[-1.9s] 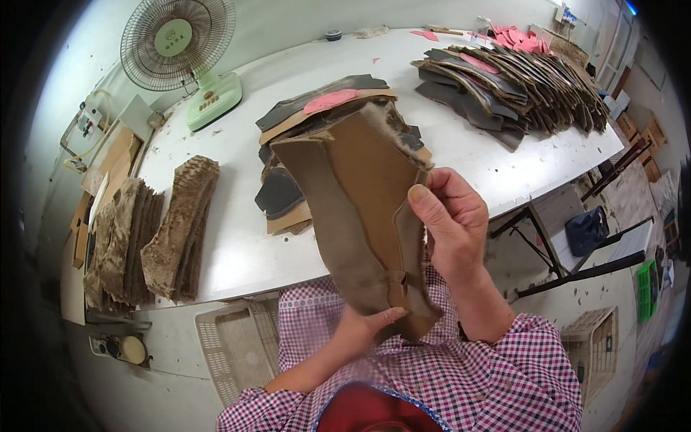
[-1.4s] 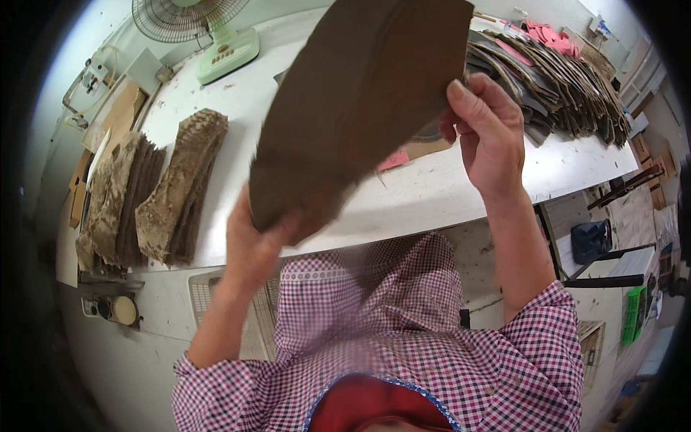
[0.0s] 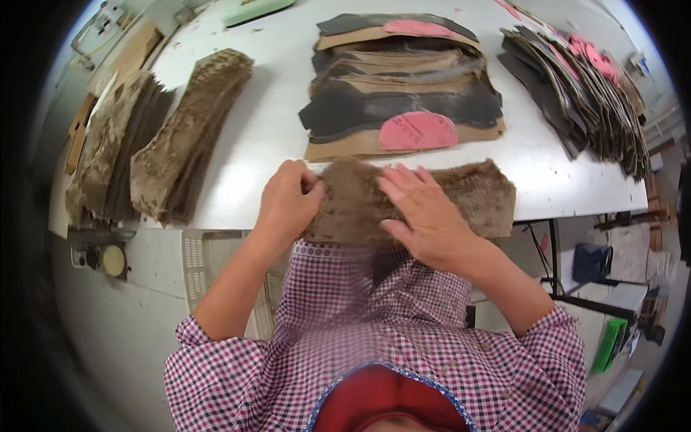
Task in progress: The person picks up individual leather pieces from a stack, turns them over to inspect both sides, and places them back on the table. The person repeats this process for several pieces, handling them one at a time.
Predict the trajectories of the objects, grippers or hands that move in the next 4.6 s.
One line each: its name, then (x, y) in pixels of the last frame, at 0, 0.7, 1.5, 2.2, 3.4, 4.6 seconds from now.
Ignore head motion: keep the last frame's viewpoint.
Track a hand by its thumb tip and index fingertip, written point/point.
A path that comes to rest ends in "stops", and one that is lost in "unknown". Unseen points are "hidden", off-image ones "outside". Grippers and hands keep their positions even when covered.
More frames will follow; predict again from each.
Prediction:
brown fur-lined leather boot upper: (402, 203) (411, 203) (417, 219) (306, 220) (177, 125) (177, 125)
brown fur-lined leather boot upper: (395, 30) (395, 30) (395, 30) (395, 30) (403, 27) (384, 160)
left hand: (316, 184)/(306, 186) (381, 204)/(388, 167) (327, 203)/(330, 193) (278, 220)/(266, 203) (347, 17)/(334, 21) (380, 182)/(394, 163)
right hand: (385, 226)/(385, 183) (420, 217)/(429, 167) (500, 229)/(508, 209) (444, 161)/(446, 163) (403, 144)/(408, 118) (459, 223)/(465, 166)

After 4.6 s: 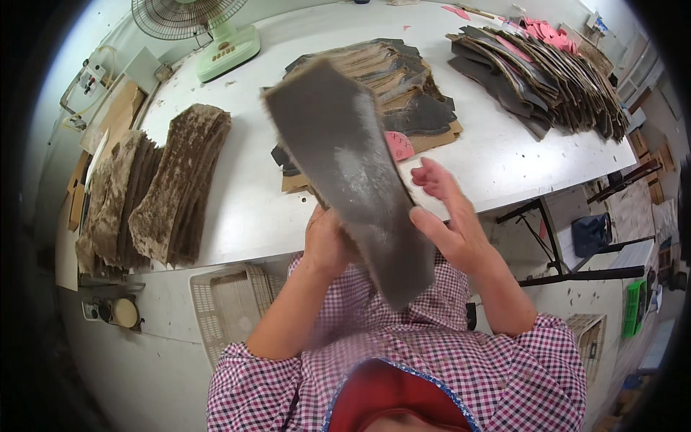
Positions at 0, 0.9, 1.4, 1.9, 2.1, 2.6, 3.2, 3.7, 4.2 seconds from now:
brown fur-lined leather boot upper: (351, 181) (370, 218) (349, 204) (351, 202) (354, 203) (366, 209) (364, 218) (351, 217) (361, 224)
left hand: (346, 199)/(358, 182) (350, 252)/(379, 228) (346, 244)/(372, 213) (350, 257)/(375, 219) (350, 258)/(376, 223) (350, 244)/(373, 218) (368, 275)/(372, 237) (288, 202)/(314, 175) (303, 222)/(338, 191)
right hand: (414, 220)/(417, 172) (385, 208)/(379, 193) (422, 218)/(425, 198) (421, 234)/(420, 222) (422, 237)/(421, 227) (426, 226)/(426, 223) (418, 217)/(418, 217) (420, 237)/(423, 232) (410, 168)/(389, 162)

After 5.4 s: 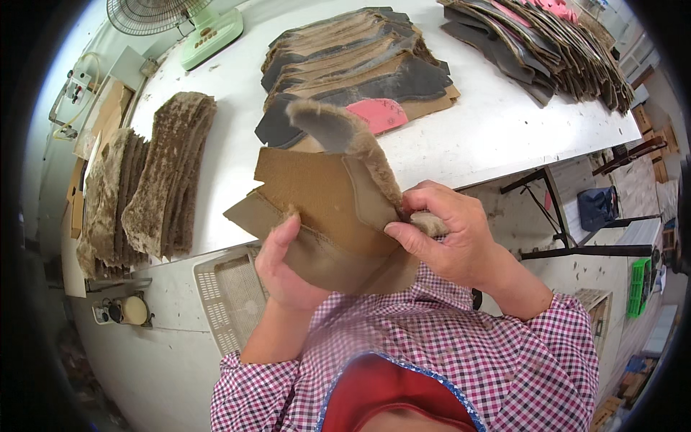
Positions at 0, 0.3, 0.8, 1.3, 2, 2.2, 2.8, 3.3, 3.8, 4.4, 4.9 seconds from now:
brown fur-lined leather boot upper: (340, 214) (347, 226) (348, 225) (358, 233) (376, 171) (382, 171) (337, 187) (323, 182) (303, 180) (304, 181) (300, 174)
left hand: (284, 222)/(314, 181) (293, 226)/(318, 184) (308, 227)/(335, 191) (327, 233)/(354, 201) (332, 257)/(364, 208) (396, 284)/(408, 246) (346, 283)/(353, 230) (351, 266)/(354, 222) (339, 255)/(342, 213) (352, 232)/(345, 205) (360, 241)/(354, 216)
right hand: (396, 230)/(403, 208) (402, 239)/(408, 224) (397, 233)/(406, 220) (394, 228)/(406, 219) (448, 109)/(437, 118) (440, 76)/(416, 76) (439, 151)/(425, 157) (400, 154)/(396, 159) (399, 234)/(403, 212) (399, 240)/(403, 225) (393, 232)/(399, 223)

